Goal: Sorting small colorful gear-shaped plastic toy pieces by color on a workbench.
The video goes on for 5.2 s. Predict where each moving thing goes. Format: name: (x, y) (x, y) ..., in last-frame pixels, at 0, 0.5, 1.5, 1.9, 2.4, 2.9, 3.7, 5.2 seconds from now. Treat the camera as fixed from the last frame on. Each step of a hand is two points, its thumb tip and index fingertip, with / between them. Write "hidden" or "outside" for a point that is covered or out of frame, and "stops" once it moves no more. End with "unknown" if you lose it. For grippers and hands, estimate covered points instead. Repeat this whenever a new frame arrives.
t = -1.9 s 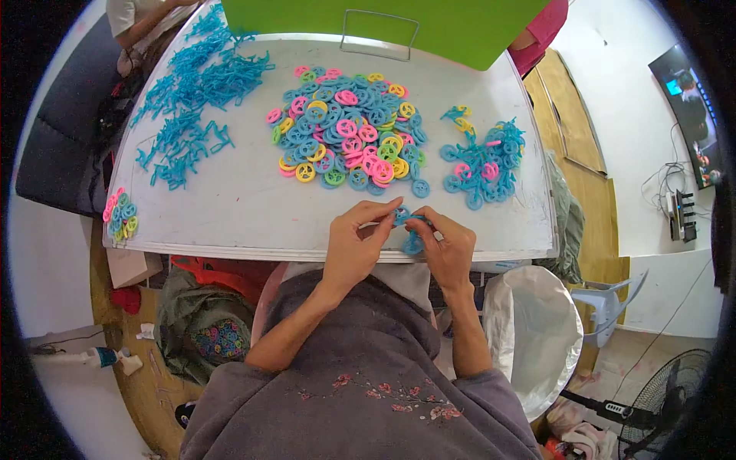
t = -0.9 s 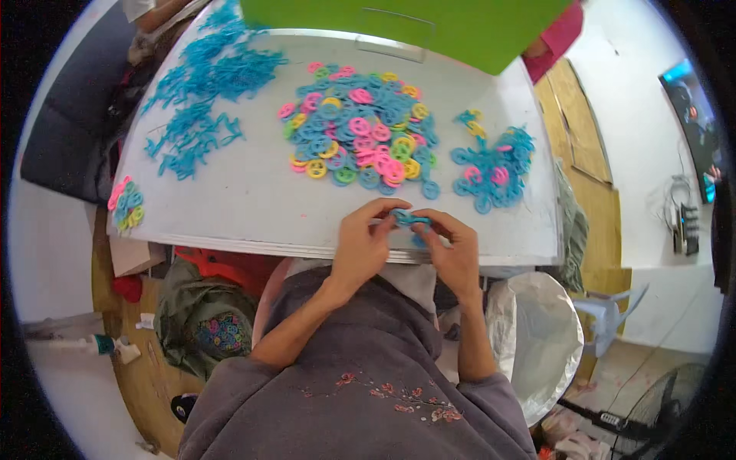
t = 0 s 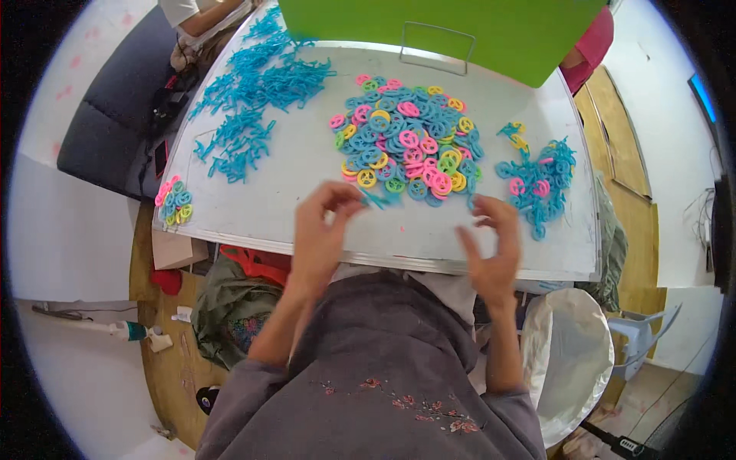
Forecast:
blue plastic bicycle frame: (377, 199) (437, 234) (438, 230) (440, 226) (436, 223) (435, 225) (424, 249) (435, 230)
blue plastic wheel: hidden (384, 170) (414, 223) (418, 225) (419, 217) (422, 214) (421, 229) hidden
left hand: (352, 204)/(353, 197) (384, 182)/(384, 161) (409, 215)/(409, 216) (411, 220)/(410, 217) (412, 213)/(411, 206) (415, 212)/(418, 205) (418, 217)/(424, 210) (404, 215)/(408, 211)
right hand: (469, 224)/(481, 199) (431, 240)/(436, 227) (427, 233)/(433, 227) (432, 229)/(438, 220) (430, 225)/(438, 209) (432, 220)/(433, 220) (431, 243)/(429, 223) (438, 239)/(441, 228)

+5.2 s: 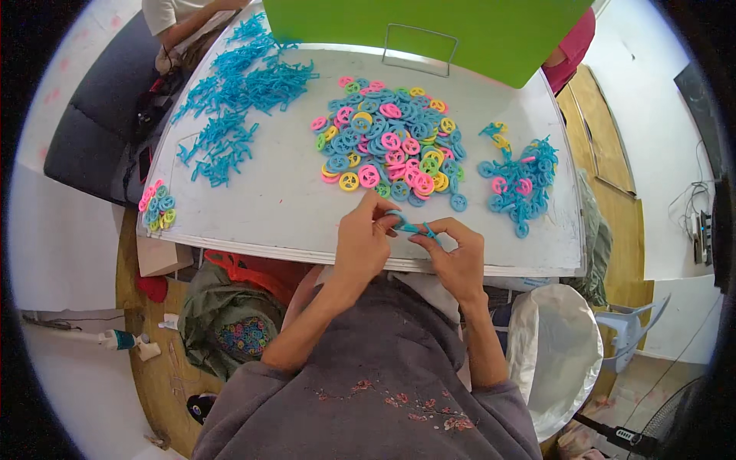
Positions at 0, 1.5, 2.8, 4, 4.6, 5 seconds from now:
blue plastic wheel: (394, 220) (411, 221) hidden hidden hidden hidden
blue plastic bicycle frame: hidden hidden (368, 208) (414, 235) stops
yellow plastic wheel: hidden hidden (361, 241) (392, 226) (396, 227) (403, 223)
left hand: (387, 215)/(391, 211) (398, 216)/(407, 209) (340, 203)/(348, 193) (393, 223)/(390, 215) (395, 220)/(393, 219) (395, 224)/(399, 215)
right hand: (422, 238)/(424, 227) (425, 229)/(429, 223) (396, 236)/(408, 202) (419, 240)/(411, 222) (412, 242)/(412, 231) (413, 240)/(412, 230)

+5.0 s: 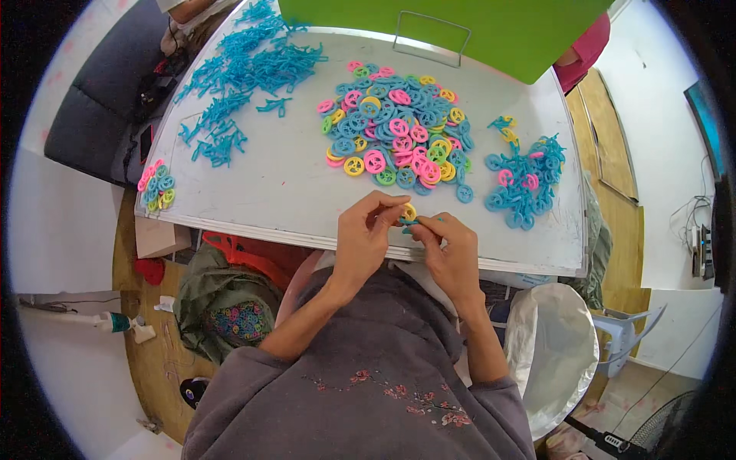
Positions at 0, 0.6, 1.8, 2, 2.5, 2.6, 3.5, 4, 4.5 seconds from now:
blue plastic bicycle frame: (414, 224) (416, 218) (416, 221) (418, 219) (424, 222) (425, 213) (434, 212) (429, 216) (426, 224)
yellow plastic wheel: (353, 167) (353, 167) (353, 167) (353, 167) (353, 167) (353, 167) (387, 194) (401, 215) (396, 211)
yellow plastic wheel: (407, 212) (403, 211) (408, 211) (406, 213) (398, 211) (394, 210) (428, 235) (424, 232) (421, 233)
left hand: (399, 212)/(404, 203) (393, 208)/(397, 202) (397, 212)/(403, 207) (392, 212)/(398, 208) (400, 220)/(400, 204) (403, 216)/(398, 205) (382, 195)/(377, 187) (400, 212)/(398, 213) (396, 208)/(395, 206)
right hand: (417, 229)/(416, 219) (420, 223)/(418, 213) (417, 224)/(418, 217) (421, 223)/(422, 213) (429, 228)/(430, 207) (431, 226)/(436, 206) (432, 209)/(432, 202) (424, 220)/(422, 210) (434, 227)/(420, 216)

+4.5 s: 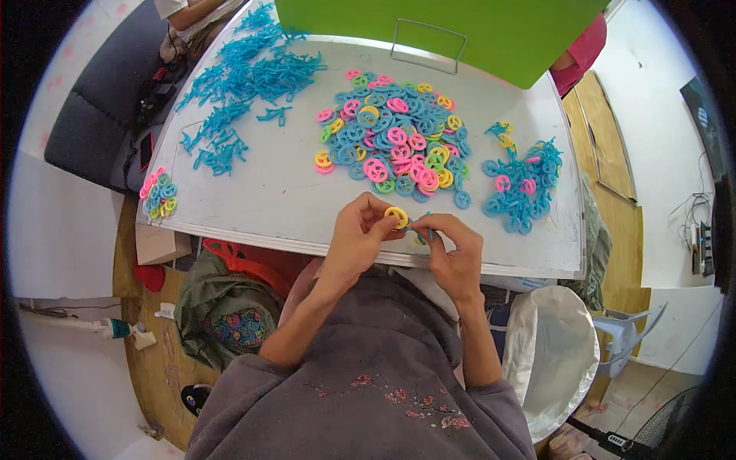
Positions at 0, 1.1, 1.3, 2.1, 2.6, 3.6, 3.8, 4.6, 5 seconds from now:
blue plastic bicycle frame: (425, 230) (412, 223) (412, 222) (415, 220) (432, 222) hidden hidden hidden hidden
yellow plastic wheel: (396, 217) (401, 210) (397, 207) (403, 209) (415, 215) hidden hidden hidden hidden
yellow plastic wheel: (421, 239) (406, 243) (406, 243) (408, 239) (429, 245) (533, 219) stops
blue plastic bicycle frame: hidden hidden hidden hidden hidden (391, 207) (433, 229) stops
left hand: (396, 215)/(395, 212) (393, 208)/(397, 201) (391, 205)/(396, 201) (394, 208)/(399, 203) (396, 206)/(397, 192) (373, 211)/(380, 199) (410, 222)/(414, 207) (411, 221)/(412, 215) (404, 219)/(412, 213)
right hand: (433, 233)/(420, 223) (413, 226)/(414, 213) (411, 223)/(415, 212) (416, 218)/(417, 213) (444, 218)/(441, 205) (445, 226)/(459, 191) (427, 236)/(432, 220) (443, 236)/(440, 225) (441, 240)/(437, 227)

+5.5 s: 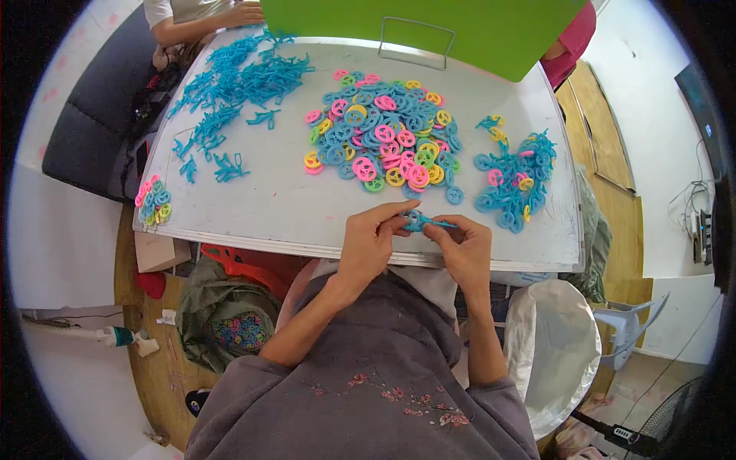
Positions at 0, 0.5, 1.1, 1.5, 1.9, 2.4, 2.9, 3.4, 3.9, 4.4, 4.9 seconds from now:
blue plastic bicycle frame: (434, 223) (432, 225) (430, 218) (441, 219) (457, 216) (443, 214) (434, 223) (431, 228) (429, 220) stops
blue plastic wheel: (412, 220) (415, 219) (408, 219) (427, 230) (448, 242) (435, 239) (429, 239) (429, 240) (424, 237) (418, 245) (413, 244)
blue plastic wheel: hidden hidden hidden hidden hidden (383, 165) (410, 217) (408, 220) (412, 213) stops
left hand: (397, 219)/(414, 204) (399, 219)/(415, 207) (401, 224)/(409, 209) (421, 240)/(429, 230) (391, 178)/(382, 164) (377, 171)/(372, 163) (403, 210)/(405, 207) (401, 215)/(402, 212) (404, 211)/(410, 207) (406, 209)/(410, 203) (403, 205)/(405, 204)
right hand: (429, 228)/(429, 224) (433, 220)/(427, 222) (427, 222)/(431, 212) (449, 221)/(450, 204) (460, 208)/(458, 197) (437, 214)/(439, 207) (428, 225)/(432, 209) (425, 232)/(425, 222) (424, 223)/(425, 212) (423, 217)/(421, 217) (420, 216)/(416, 216)

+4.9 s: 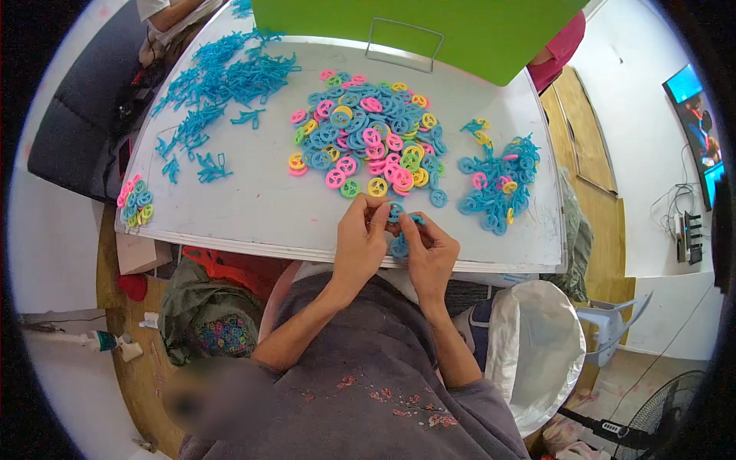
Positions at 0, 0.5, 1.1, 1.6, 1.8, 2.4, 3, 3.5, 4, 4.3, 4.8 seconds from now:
blue plastic bicycle frame: (409, 222) (403, 223) (486, 200) (475, 203) stops
blue plastic wheel: (398, 246) (392, 240) (476, 222) stops
blue plastic wheel: (393, 212) (388, 218) (463, 197) stops
blue plastic bicycle frame: hidden hidden (219, 163) (420, 245) (468, 239) (473, 232) (463, 221) (446, 230) (442, 230) (440, 233) (422, 223)
blue plastic wheel: hidden hidden hidden hidden hidden hidden (437, 178) (421, 220) (423, 224) (417, 226) (412, 211)
left hand: (387, 207)/(389, 206) (389, 219)/(393, 205) (230, 164)/(220, 156) (408, 227)/(409, 224) (442, 208)/(435, 188) (406, 178)/(419, 160) (429, 188)/(429, 175) (421, 219)/(420, 214) (416, 223)/(419, 216) (413, 225)/(413, 220) (402, 210)/(411, 195)
right hand: (405, 219)/(400, 218) (402, 229)/(404, 215) (481, 203)/(491, 194) (412, 245)/(423, 226) (455, 240)/(464, 228) (469, 229)/(473, 223) (460, 219)/(461, 212) (435, 231)/(438, 224) (432, 232)/(435, 225) (430, 233)/(431, 225) (422, 224)/(425, 213)

